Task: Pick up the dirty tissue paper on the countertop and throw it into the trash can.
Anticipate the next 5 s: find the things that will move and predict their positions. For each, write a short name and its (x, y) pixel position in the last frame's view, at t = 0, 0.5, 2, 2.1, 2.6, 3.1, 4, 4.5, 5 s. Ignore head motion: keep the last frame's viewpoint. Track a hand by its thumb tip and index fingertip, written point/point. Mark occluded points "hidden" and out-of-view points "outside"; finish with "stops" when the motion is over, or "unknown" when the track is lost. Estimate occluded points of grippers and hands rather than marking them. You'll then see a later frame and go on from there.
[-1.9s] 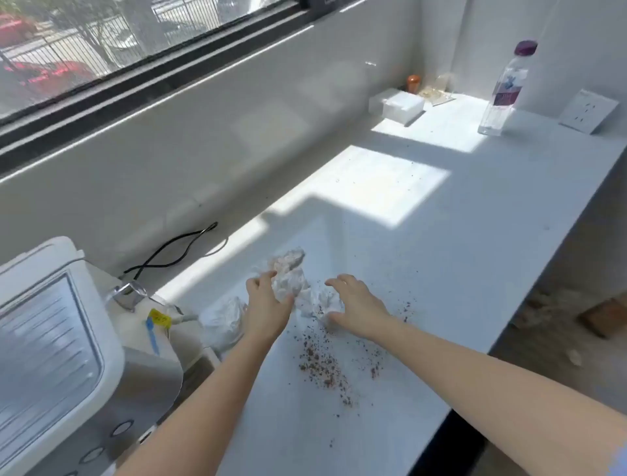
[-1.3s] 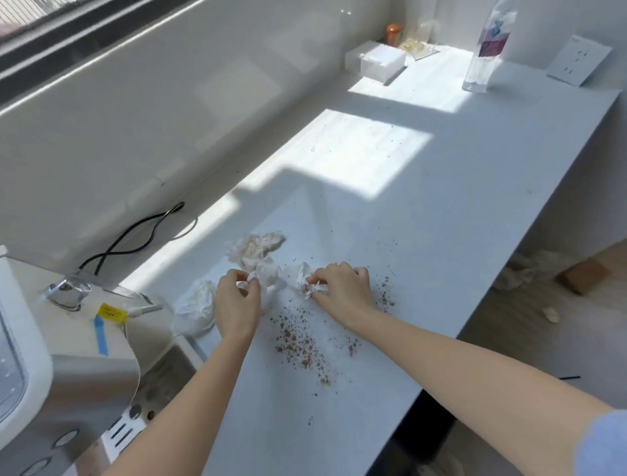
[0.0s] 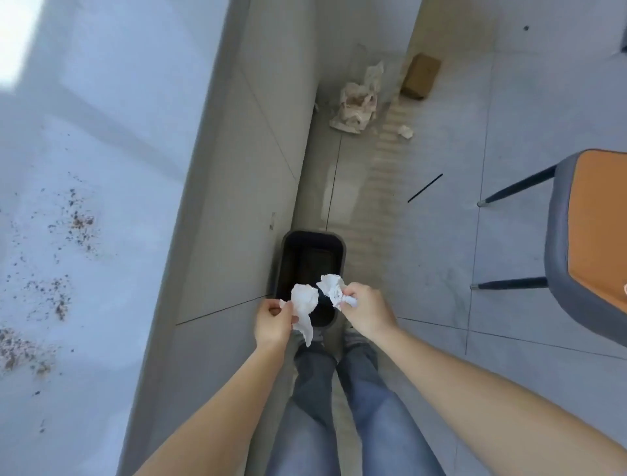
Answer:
crumpled white tissue: (304, 305) (296, 290) hidden hidden hidden hidden hidden hidden hidden
crumpled white tissue: (332, 289) (313, 274) hidden hidden hidden hidden hidden hidden hidden
crumpled brown-stained tissue: outside outside outside outside outside outside outside (175, 179) (318, 265)
crumpled white tissue: outside outside outside outside outside outside outside (17, 188) (293, 275)
left hand: (286, 305)/(287, 308) (289, 287)/(287, 289) unknown
right hand: (341, 301)/(341, 298) (318, 288)/(320, 282) unknown

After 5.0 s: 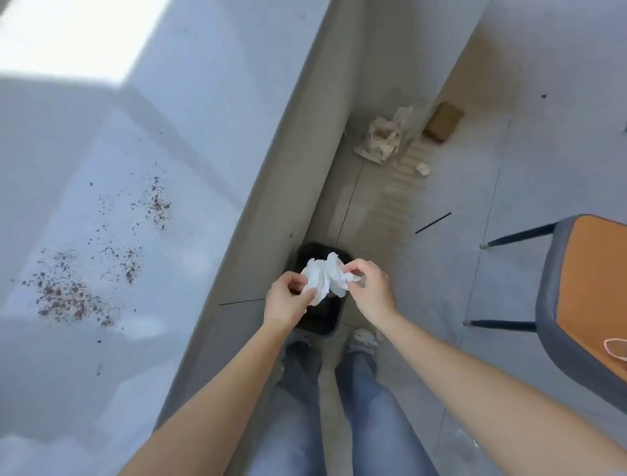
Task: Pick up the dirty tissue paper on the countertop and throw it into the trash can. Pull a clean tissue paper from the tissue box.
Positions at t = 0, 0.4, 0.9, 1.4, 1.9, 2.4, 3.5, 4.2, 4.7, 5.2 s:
crumpled brown-stained tissue: (338, 275) (322, 276) hidden hidden hidden hidden hidden hidden hidden hidden
crumpled white tissue: (315, 280) (312, 294) hidden hidden hidden hidden hidden hidden hidden hidden
left hand: (311, 291)/(307, 286) (307, 303)/(299, 290) (316, 268)/(299, 240) (260, 235)/(213, 179) unknown
right hand: (356, 283)/(343, 275) (333, 295)/(327, 273) (323, 250)/(331, 224) (275, 206)/(272, 140) unknown

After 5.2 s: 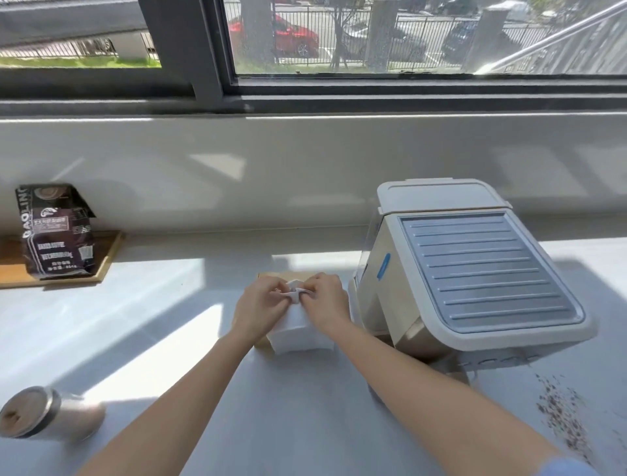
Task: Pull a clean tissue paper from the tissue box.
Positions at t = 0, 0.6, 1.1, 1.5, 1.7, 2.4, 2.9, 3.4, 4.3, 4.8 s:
fresh white tissue sheets: (297, 324) (296, 304) (272, 281) (288, 332) (289, 334) (284, 316) (258, 269) (547, 263) outside outside
left hand: (286, 298)/(290, 295) (283, 267)/(289, 262) (276, 233)/(284, 235) (274, 302)/(281, 299) (275, 307)/(277, 303) (279, 282)/(272, 274) (249, 248)/(262, 240) (479, 248)/(490, 235) outside outside
right hand: (303, 289)/(295, 288) (294, 264)/(287, 262) (300, 227)/(297, 212) (306, 301)/(303, 304) (300, 299)/(298, 302) (302, 284)/(298, 284) (265, 246)/(271, 225) (533, 243)/(529, 237) outside outside

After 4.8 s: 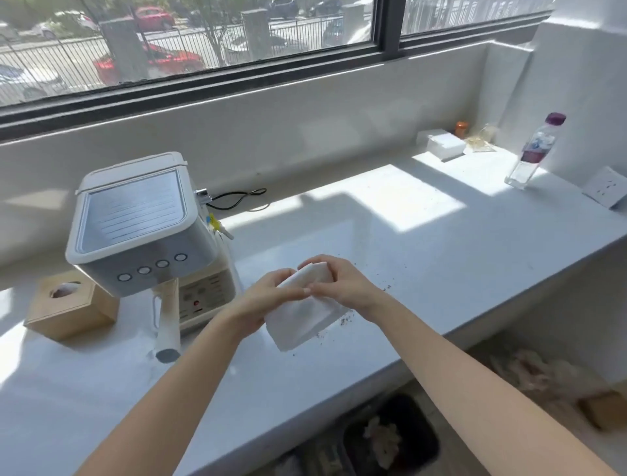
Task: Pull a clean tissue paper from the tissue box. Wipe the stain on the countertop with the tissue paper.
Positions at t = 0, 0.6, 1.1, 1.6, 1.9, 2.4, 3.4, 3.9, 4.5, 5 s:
fresh white tissue sheets: (304, 309) (273, 252) (277, 263) (311, 275) (324, 297) (334, 304) (290, 284) (302, 311) (316, 337) (295, 348)
left hand: (310, 289)/(312, 287) (267, 257)/(278, 252) (272, 268)/(276, 256) (313, 286)/(316, 272) (328, 309)/(334, 290) (325, 310)/(338, 308) (276, 296)/(289, 284) (290, 326)/(306, 309) (306, 346)/(315, 338) (313, 358)/(305, 332)
right hand: (309, 287)/(300, 271) (395, 274)/(396, 264) (423, 286)/(435, 270) stops

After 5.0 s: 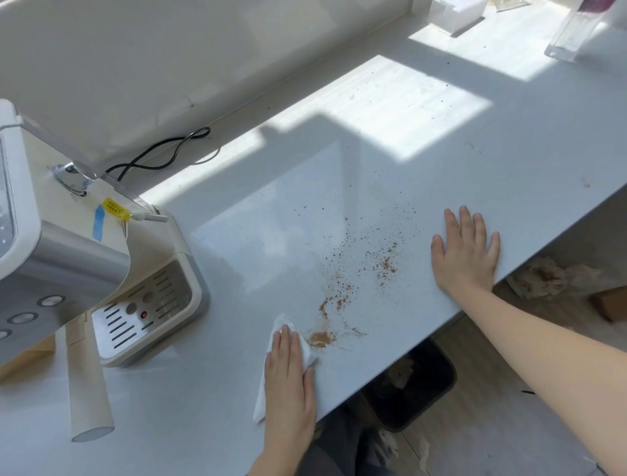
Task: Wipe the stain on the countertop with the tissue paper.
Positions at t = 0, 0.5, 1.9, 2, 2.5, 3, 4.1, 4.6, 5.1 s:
fresh white tissue sheets: (283, 353) (290, 339) (305, 328) (292, 330) (294, 328) (265, 303) (352, 211) (368, 296) (288, 205)
left hand: (308, 362)/(294, 328) (300, 336)/(288, 312) (313, 336)/(312, 309) (317, 328)/(298, 305) (307, 341)/(288, 326) (265, 305)/(263, 300) (329, 215)/(347, 211) (338, 300)/(359, 300) (287, 207)/(293, 212)

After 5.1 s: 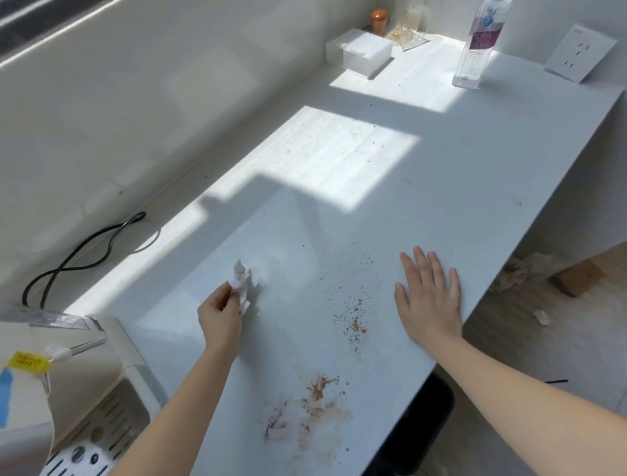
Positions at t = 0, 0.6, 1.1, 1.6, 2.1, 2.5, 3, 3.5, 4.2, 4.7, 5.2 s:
fresh white tissue sheets: (241, 285) (304, 311) (313, 358) (320, 245) (368, 311) (366, 398) (297, 241) (372, 259) (364, 387) (294, 300) (361, 353)
left hand: (241, 286)/(249, 292) (285, 327)/(299, 311) (302, 361)/(322, 353) (309, 259)/(322, 249) (343, 316)/(361, 312) (338, 401)/(360, 396) (290, 251)/(300, 245) (349, 259)/(366, 260) (329, 378)/(357, 382) (272, 314)/(291, 305) (334, 364)/(354, 360)

